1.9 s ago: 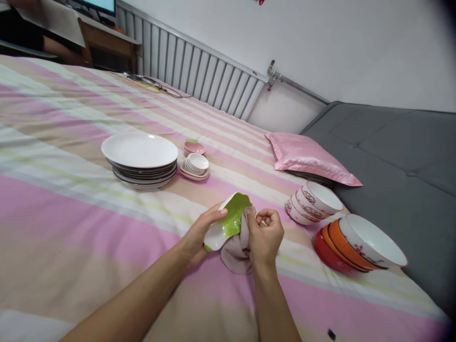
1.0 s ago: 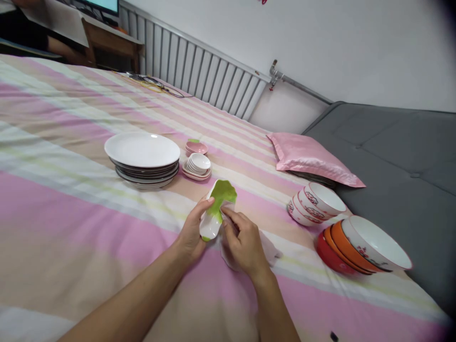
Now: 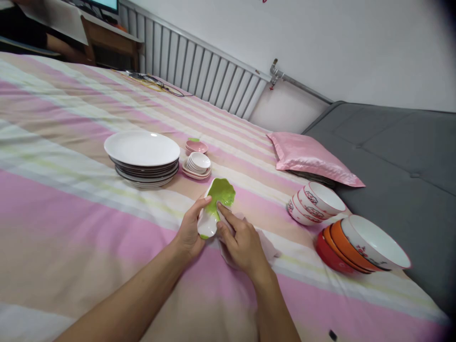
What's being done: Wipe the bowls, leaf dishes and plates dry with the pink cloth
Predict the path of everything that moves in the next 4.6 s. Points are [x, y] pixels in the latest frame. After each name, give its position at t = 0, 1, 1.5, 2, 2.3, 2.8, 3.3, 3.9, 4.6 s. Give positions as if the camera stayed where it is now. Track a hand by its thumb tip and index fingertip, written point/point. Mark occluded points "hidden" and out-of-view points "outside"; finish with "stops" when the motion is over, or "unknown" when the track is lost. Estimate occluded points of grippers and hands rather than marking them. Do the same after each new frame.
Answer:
green and white leaf dish: [216, 207] [205, 200] [204, 198] [203, 199] [206, 200] [221, 206] [212, 199] [206, 197] [214, 197]
pink cloth: [249, 244] [242, 241] [242, 242] [266, 228] [268, 219] [246, 231] [240, 231] [240, 232] [244, 234]
left hand: [215, 199]/[220, 193] [198, 191]/[209, 185] [196, 188]/[207, 184] [194, 188]/[203, 178] [197, 190]/[207, 184] [219, 200]/[224, 197] [208, 192]/[220, 195] [198, 189]/[213, 184] [208, 194]/[219, 190]
right hand: [222, 223]/[218, 203] [212, 238]/[199, 222] [211, 237]/[205, 215] [294, 212]/[298, 221] [273, 207]/[280, 225] [226, 213]/[224, 210] [201, 236]/[192, 217] [199, 240]/[188, 221] [202, 231]/[203, 207]

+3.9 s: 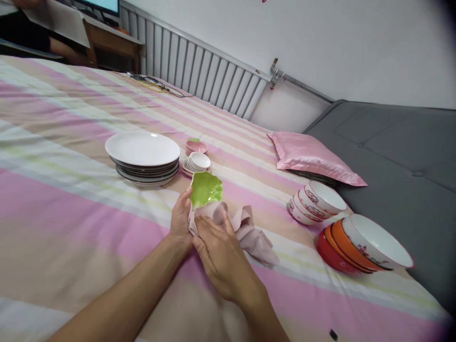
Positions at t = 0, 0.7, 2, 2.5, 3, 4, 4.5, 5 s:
green and white leaf dish: [205, 196] [213, 196] [205, 196] [221, 199] [215, 199] [219, 200] [210, 201] [207, 202]
pink cloth: [239, 231] [243, 233] [242, 233] [248, 238] [247, 236] [249, 237] [224, 232] [238, 235]
left hand: [197, 188]/[212, 183] [208, 193]/[218, 190] [196, 188]/[212, 184] [214, 198]/[228, 195] [207, 194]/[222, 194] [211, 196]/[223, 195] [203, 192]/[219, 191] [200, 191]/[215, 187]
right hand: [198, 238]/[187, 220] [201, 230]/[203, 206] [197, 233]/[194, 214] [197, 231]/[212, 201] [196, 232]/[204, 210] [198, 230]/[207, 205] [228, 215]/[225, 211] [207, 224]/[216, 233]

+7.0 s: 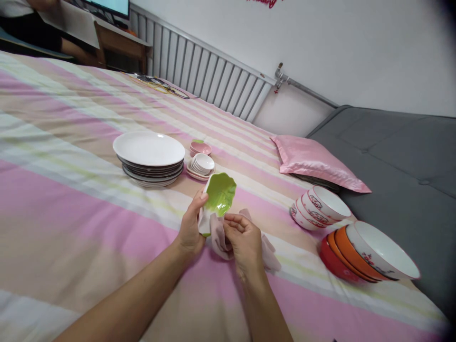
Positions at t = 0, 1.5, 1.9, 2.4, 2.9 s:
green and white leaf dish: [217, 201] [227, 204] stops
pink cloth: [239, 239] [245, 239] [245, 238] [249, 238] [250, 238]
left hand: [209, 193]/[218, 184] [220, 202]/[225, 186] [223, 204]/[226, 188] [224, 207]/[226, 186] [227, 211]/[227, 186]
right hand: [220, 220]/[226, 218] [216, 223]/[215, 229] [219, 220]/[218, 230] [223, 216]/[222, 232] [227, 214]/[226, 235]

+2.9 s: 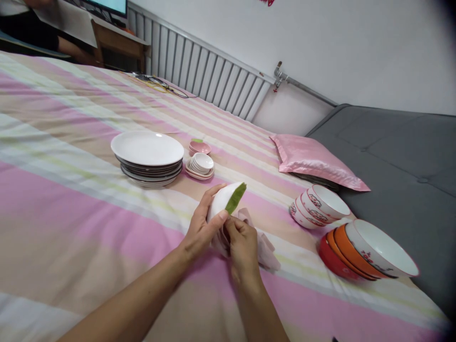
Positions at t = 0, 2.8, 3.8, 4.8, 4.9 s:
green and white leaf dish: [226, 203] hidden [224, 210] [232, 215] [235, 211]
right hand: [226, 213]/[225, 234] [248, 209]/[250, 200] [230, 215]/[231, 212] [237, 211]/[235, 210] [240, 210]/[239, 210]

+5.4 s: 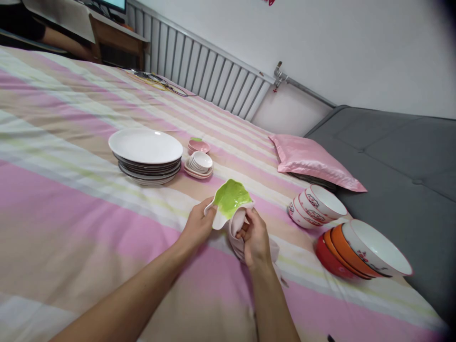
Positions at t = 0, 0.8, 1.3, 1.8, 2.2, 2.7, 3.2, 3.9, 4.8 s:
green and white leaf dish: [229, 202] [238, 209] [237, 207] [238, 209] [242, 205] [232, 207] stops
left hand: [220, 206]/[226, 197] [227, 212]/[237, 198] [226, 209]/[235, 196] [229, 212]/[236, 200] [241, 225]/[236, 196] [240, 227]/[232, 191] [238, 222]/[233, 190] [235, 223]/[231, 198] [241, 228]/[231, 197]

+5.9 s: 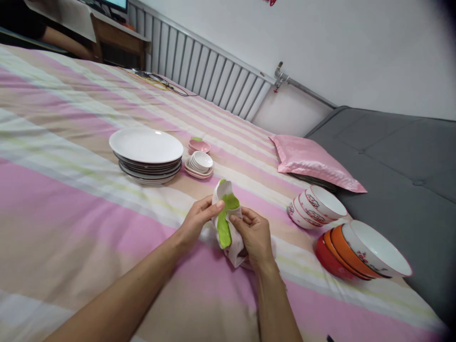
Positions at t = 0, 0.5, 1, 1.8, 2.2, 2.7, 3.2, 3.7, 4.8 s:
green and white leaf dish: [226, 211] [227, 207] [223, 210] [240, 203] [230, 192] [234, 198] [239, 209] [240, 214] [227, 212]
pink cloth: [237, 242] [237, 240] [235, 241] [242, 240] [241, 232] [242, 235] [245, 239] stops
left hand: [224, 202]/[228, 209] [223, 197]/[224, 191] [225, 197]/[231, 197] [244, 230]/[238, 208] [235, 215]/[229, 195] [231, 220]/[234, 194] [225, 227]/[239, 202] [225, 232]/[243, 208] [220, 195]/[227, 199]
right hand: [231, 215]/[230, 207] [234, 213]/[233, 206] [230, 215]/[228, 209] [247, 208]/[253, 206] [241, 208]/[245, 200] [243, 209]/[247, 202] [247, 209]/[250, 203] [252, 207]/[253, 207] [250, 207]/[248, 214]

